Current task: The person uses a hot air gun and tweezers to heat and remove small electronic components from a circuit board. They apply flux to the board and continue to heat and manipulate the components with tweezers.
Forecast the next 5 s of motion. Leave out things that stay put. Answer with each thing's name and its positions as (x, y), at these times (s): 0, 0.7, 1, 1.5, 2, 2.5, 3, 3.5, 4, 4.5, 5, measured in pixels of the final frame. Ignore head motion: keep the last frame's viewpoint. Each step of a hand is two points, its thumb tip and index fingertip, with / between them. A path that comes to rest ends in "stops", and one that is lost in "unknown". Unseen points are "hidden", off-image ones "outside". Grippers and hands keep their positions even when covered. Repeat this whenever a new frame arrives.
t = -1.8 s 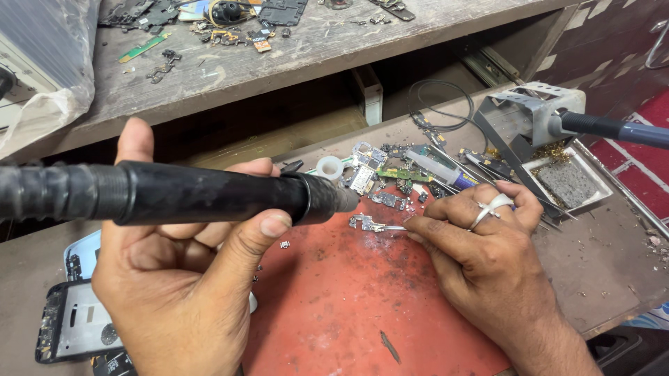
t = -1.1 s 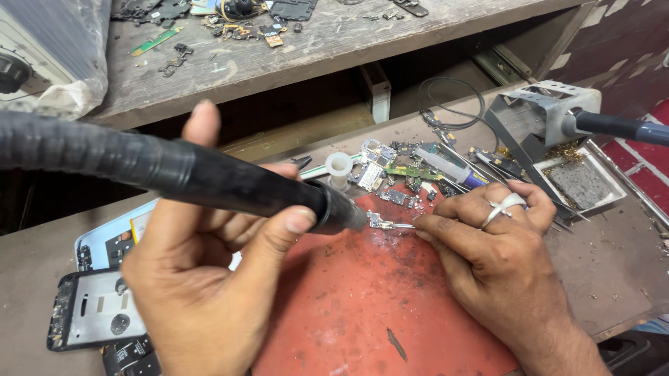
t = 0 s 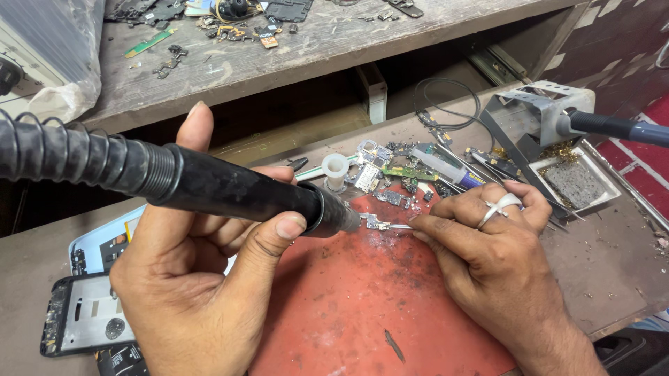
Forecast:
black hot air gun: (243, 192) (240, 191) (247, 193) (246, 195) (234, 194) (226, 192) (232, 189) (226, 189) (231, 191) (222, 190) (213, 192)
curved metal tweezers: (405, 227) (405, 227) (405, 227) (405, 227) (406, 227) (409, 225) (407, 228) (419, 209) (437, 201) (452, 193) (425, 208)
left hand: (292, 213)/(205, 125) (294, 211)/(195, 114) (292, 214)/(203, 126) (290, 212)/(216, 131) (289, 210)/(194, 120) (283, 208)/(179, 115) (288, 208)/(187, 114) (283, 204)/(179, 112) (286, 209)/(186, 117) (272, 208)/(176, 122) (267, 198)/(154, 116)
right hand: (423, 239)/(418, 232) (424, 239)/(418, 229) (427, 239)/(416, 232) (424, 238)/(418, 231) (424, 239)/(417, 232) (429, 236)/(423, 226) (426, 240)/(417, 233) (438, 222)/(434, 210) (452, 209)/(453, 199) (460, 200)/(464, 192) (432, 222)/(426, 194)

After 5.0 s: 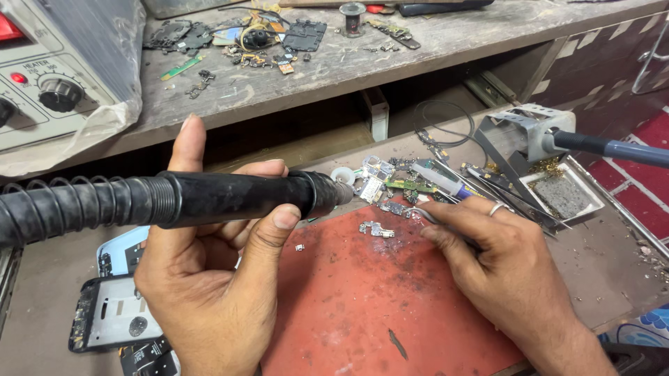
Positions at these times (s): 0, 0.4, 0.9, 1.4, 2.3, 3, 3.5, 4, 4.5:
black hot air gun: (240, 196) (237, 196) (245, 196) (246, 197) (246, 196) (256, 200) (271, 198) (236, 201) (238, 199)
curved metal tweezers: (426, 216) (425, 222) (408, 216) (400, 223) (408, 232) (406, 228) (415, 224) (442, 220) (444, 244)
left hand: (287, 202)/(193, 129) (288, 205)/(190, 128) (291, 208)/(197, 128) (290, 208)/(197, 130) (292, 208)/(203, 127) (302, 213)/(225, 130) (309, 222)/(229, 136) (283, 210)/(178, 134) (290, 209)/(187, 131)
right hand: (433, 229)/(427, 203) (428, 230)/(427, 213) (419, 218)/(414, 203) (403, 225)/(399, 211) (440, 242)/(418, 225) (424, 238)/(416, 224) (428, 232)/(425, 220) (454, 236)/(454, 225) (468, 200)/(477, 175)

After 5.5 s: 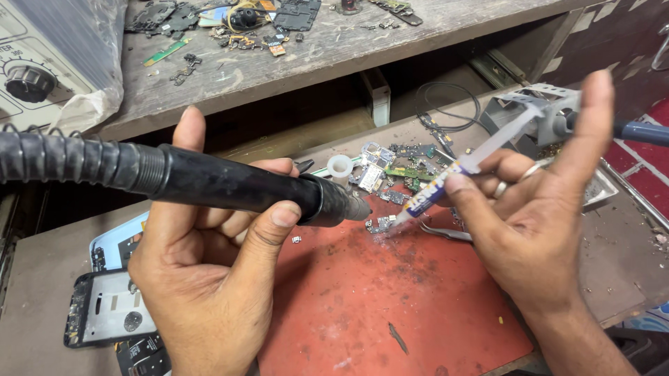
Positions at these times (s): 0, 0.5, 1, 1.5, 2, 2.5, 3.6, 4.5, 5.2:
black hot air gun: (240, 187) (243, 188) (246, 188) (245, 186) (242, 187) (242, 189) (244, 188) (251, 189) (259, 192)
curved metal tweezers: (454, 234) (454, 234) (454, 234) (454, 234) (454, 234) (454, 234) (454, 234) (454, 234) (435, 206)
flux paste syringe: (460, 169) (467, 178) (467, 186) (467, 186) (466, 186) (464, 187) (542, 161) (443, 167) (443, 167)
left hand: (288, 202)/(190, 118) (290, 204)/(202, 120) (292, 206)/(202, 120) (291, 202)/(200, 117) (290, 204)/(198, 120) (290, 206)/(200, 121) (289, 206)/(198, 122) (298, 206)/(208, 121) (302, 213)/(218, 125)
right hand: (464, 179)/(601, 86) (468, 187)/(545, 119) (462, 196)/(546, 131) (462, 200)/(543, 134) (461, 201)/(545, 136) (457, 203)/(538, 143) (520, 176)/(608, 132) (466, 209)/(476, 196) (462, 209)/(445, 196)

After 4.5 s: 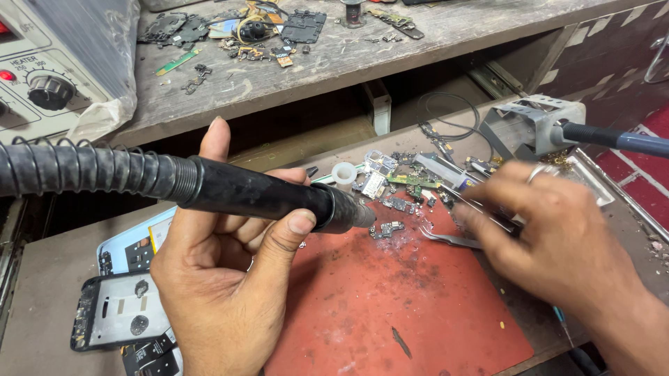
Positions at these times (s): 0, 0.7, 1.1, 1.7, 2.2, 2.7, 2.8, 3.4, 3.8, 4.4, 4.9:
black hot air gun: (259, 194) (267, 197) (272, 201) (275, 200) (271, 200) (266, 200) (269, 202) (276, 203) (287, 206) (269, 201) (283, 206)
curved metal tweezers: (464, 242) (436, 211) (426, 226) stops
left hand: (305, 211)/(219, 129) (309, 218)/(229, 133) (311, 220)/(234, 138) (316, 221)/(239, 139) (317, 222)/(238, 141) (313, 223)/(232, 141) (315, 220)/(234, 139) (322, 227)/(244, 145) (326, 232)/(249, 147) (314, 223)/(236, 138) (326, 237)/(249, 152)
right hand: (466, 216)/(476, 204) (462, 216)/(446, 203) (454, 231)/(441, 221) (442, 234)/(433, 223) (440, 232)/(434, 224) (440, 232)/(432, 226) (439, 234)/(430, 226) (441, 233)/(435, 226) stops

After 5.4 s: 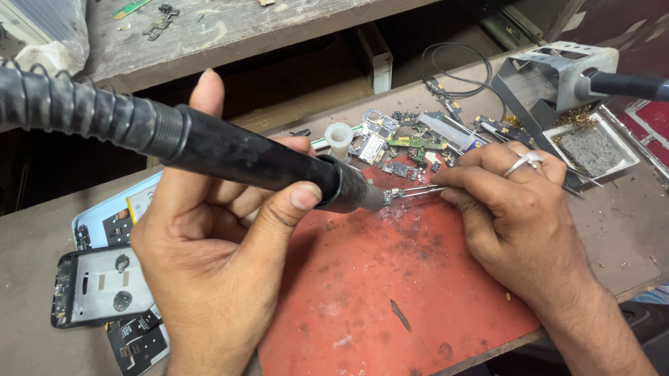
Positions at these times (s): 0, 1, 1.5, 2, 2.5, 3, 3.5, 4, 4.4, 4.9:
black hot air gun: (256, 160) (281, 171) (272, 167) (260, 162) (275, 170) (273, 169) (261, 164) (272, 167) (256, 161) (258, 162)
left hand: (313, 181)/(211, 82) (332, 187)/(234, 82) (320, 193)/(226, 93) (311, 189)/(217, 91) (319, 197)/(230, 100) (321, 197)/(229, 101) (314, 182)/(217, 75) (319, 195)/(224, 96) (305, 183)/(209, 83) (309, 184)/(208, 82)

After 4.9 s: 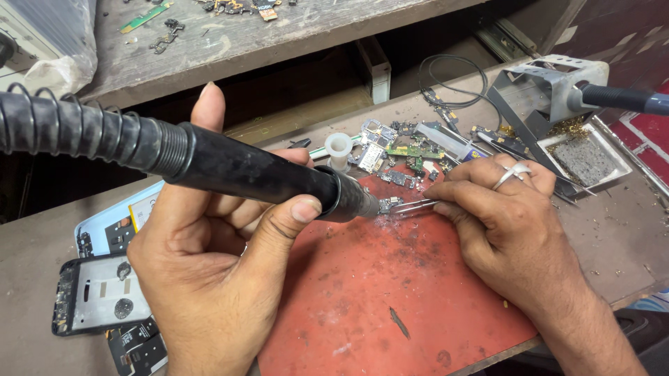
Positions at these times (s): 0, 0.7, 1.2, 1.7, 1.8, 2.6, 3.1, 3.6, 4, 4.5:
left hand: (309, 196)/(213, 98) (308, 192)/(211, 94) (317, 204)/(225, 105) (313, 201)/(223, 104) (314, 199)/(223, 100) (315, 204)/(226, 105) (313, 200)/(224, 99) (315, 201)/(225, 100) (314, 199)/(224, 99) (310, 204)/(227, 110)

